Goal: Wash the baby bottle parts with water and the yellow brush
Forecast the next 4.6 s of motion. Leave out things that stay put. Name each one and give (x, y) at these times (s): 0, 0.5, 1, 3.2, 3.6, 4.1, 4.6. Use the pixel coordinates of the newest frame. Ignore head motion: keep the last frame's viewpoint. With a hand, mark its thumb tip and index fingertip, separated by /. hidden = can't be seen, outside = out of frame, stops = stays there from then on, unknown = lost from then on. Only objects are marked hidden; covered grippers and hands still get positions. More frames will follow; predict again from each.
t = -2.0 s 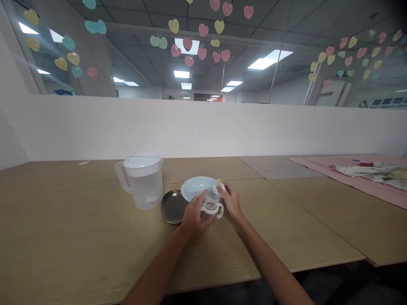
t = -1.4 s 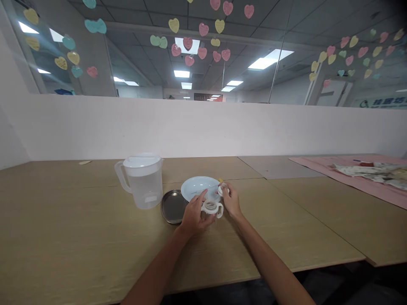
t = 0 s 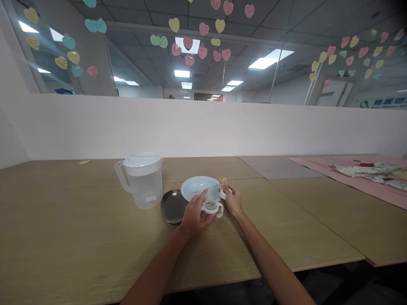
translucent plastic pitcher: (144, 181) (144, 181) (144, 181) (145, 181) (168, 171) (173, 172) (171, 174)
white bottle collar ring: (223, 193) (226, 191) (221, 190) (210, 192) stops
left hand: (214, 215)/(208, 191) (214, 215)/(208, 191) (214, 215)/(208, 190) (134, 160)/(132, 164) (163, 151)/(163, 153) (175, 153)/(174, 149) (175, 156)/(174, 152)
right hand: (224, 184)/(220, 188) (218, 187)/(223, 184) (217, 191)/(222, 185) (228, 189)/(223, 192) (226, 191)/(222, 194) stops

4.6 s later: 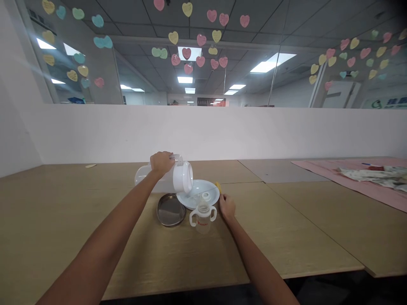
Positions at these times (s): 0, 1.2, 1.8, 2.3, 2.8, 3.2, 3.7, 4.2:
translucent plastic pitcher: (167, 178) (177, 179) (145, 181) (143, 183) (139, 187) stops
yellow sponge brush: (219, 187) (219, 187) (219, 187) (219, 187) (219, 187) (219, 187) (221, 188) (233, 186)
left hand: (171, 160)/(171, 156) (171, 158)/(172, 161) (124, 165)/(122, 170) unknown
right hand: (222, 195)/(219, 199) (220, 196)/(219, 201) (220, 197)/(218, 202) (220, 197)/(219, 202) (220, 198)/(219, 200) (220, 198)/(219, 200) (222, 202)/(220, 200) (232, 199)/(234, 191)

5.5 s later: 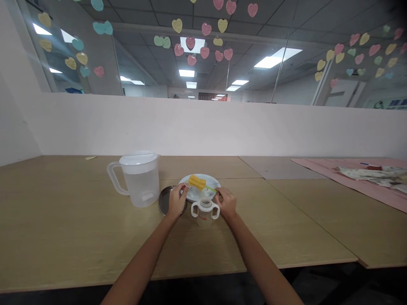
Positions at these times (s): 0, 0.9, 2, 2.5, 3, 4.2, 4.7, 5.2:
yellow sponge brush: (203, 185) (201, 186) (198, 188) (196, 184) (198, 189) (196, 189) (198, 187) (210, 180)
bottle straw with white weight: (185, 186) (183, 188) (178, 180) (180, 180) (177, 179) (178, 180) (169, 177) (175, 184)
left hand: (187, 187)/(189, 186) (188, 188)/(186, 188) (179, 181)/(182, 182) (182, 181)/(184, 181) (178, 180)/(181, 183) (181, 183)/(180, 181) (169, 177)/(170, 179) (175, 182)/(174, 183)
right hand: (218, 194)/(214, 192) (217, 194)/(212, 191) (218, 193)/(209, 187) (217, 192)/(209, 187) (217, 194)/(209, 190) (216, 193)/(208, 189) (218, 193)/(210, 189) (226, 188)/(221, 183)

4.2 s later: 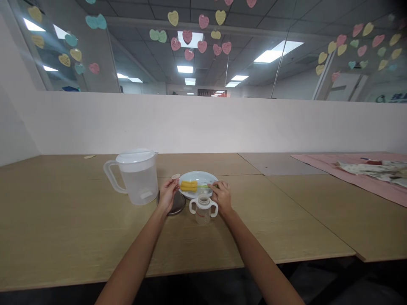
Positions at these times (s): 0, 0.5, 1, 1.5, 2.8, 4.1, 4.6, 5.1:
yellow sponge brush: (195, 186) (197, 185) (208, 178) (208, 179) (204, 184) (204, 181) (198, 185) (195, 185)
bottle straw with white weight: (176, 178) (167, 175) (173, 182) (173, 193) (178, 200) (173, 206) stops
clear bottle cap: hidden hidden hidden hidden (192, 190) (185, 188) (187, 186) (180, 185)
left hand: (179, 180)/(178, 179) (167, 175)/(168, 177) (173, 180)/(172, 181) (174, 186)/(173, 187) (178, 199)/(179, 196) (187, 187)/(187, 186) (189, 193)/(192, 184) (183, 190)/(182, 181)
right hand: (215, 190)/(207, 186) (216, 190)/(209, 186) (225, 186)/(220, 181) (222, 185)/(219, 181) (220, 188)/(215, 186) (223, 188)/(220, 185) (216, 188)/(213, 185) (214, 188)/(212, 188)

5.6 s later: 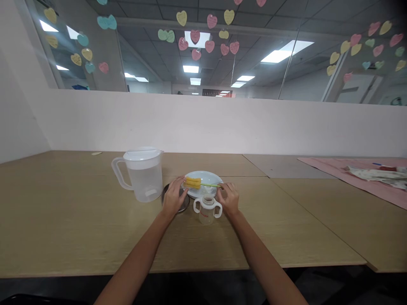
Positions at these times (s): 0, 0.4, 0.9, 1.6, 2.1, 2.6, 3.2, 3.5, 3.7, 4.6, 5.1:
yellow sponge brush: (199, 184) (201, 181) (203, 180) (202, 181) (202, 180) (208, 183) (212, 180) (212, 181) (211, 180) (203, 186) (205, 185)
clear bottle cap: (183, 184) (172, 181) (173, 185) (175, 188) (175, 189) (177, 185) stops
clear silicone nipple: hidden hidden hidden hidden hidden hidden (199, 189) (201, 189) (197, 188) (183, 185) (178, 180)
left hand: (187, 189)/(186, 179) (177, 182)/(172, 175) (175, 187)/(173, 178) (175, 192)/(177, 180) (174, 193)/(176, 185) (173, 191)/(175, 184) (200, 190)/(201, 193) (206, 189)/(200, 198) unknown
right hand: (219, 188)/(217, 187) (221, 187)/(219, 186) (222, 187)/(219, 186) (221, 187)/(219, 186) (221, 187)/(219, 186) (228, 186)/(226, 187) (230, 185)/(230, 187) (229, 185)/(229, 187) (230, 185)/(229, 186) (223, 189)/(222, 189) (225, 189)/(223, 190)

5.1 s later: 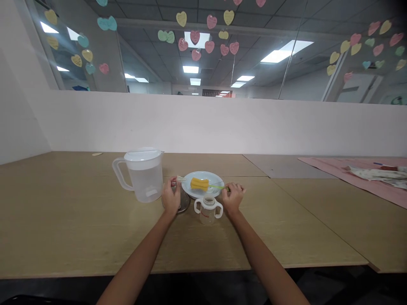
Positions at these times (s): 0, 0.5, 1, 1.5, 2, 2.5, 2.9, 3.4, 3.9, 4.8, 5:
yellow sponge brush: (205, 186) (208, 186) (211, 184) (212, 182) (216, 182) (216, 182) (211, 187) stops
white bottle collar ring: (209, 191) (209, 191) (209, 191) (209, 191) (209, 191) (209, 191) (209, 191) (199, 194) (197, 193) (191, 187) (193, 187)
clear silicone nipple: (179, 180) (175, 183) (177, 192) (179, 193) (180, 194) (180, 193) hidden hidden hidden hidden hidden
left hand: (178, 183)/(176, 178) (172, 188)/(175, 185) (177, 190)/(179, 189) (178, 196)/(180, 188) (180, 194)/(181, 188) (182, 193)/(179, 187) (184, 189)/(184, 184) (198, 195)/(200, 191) (198, 196)/(199, 189) (193, 193)/(192, 181) (194, 192)/(193, 181)

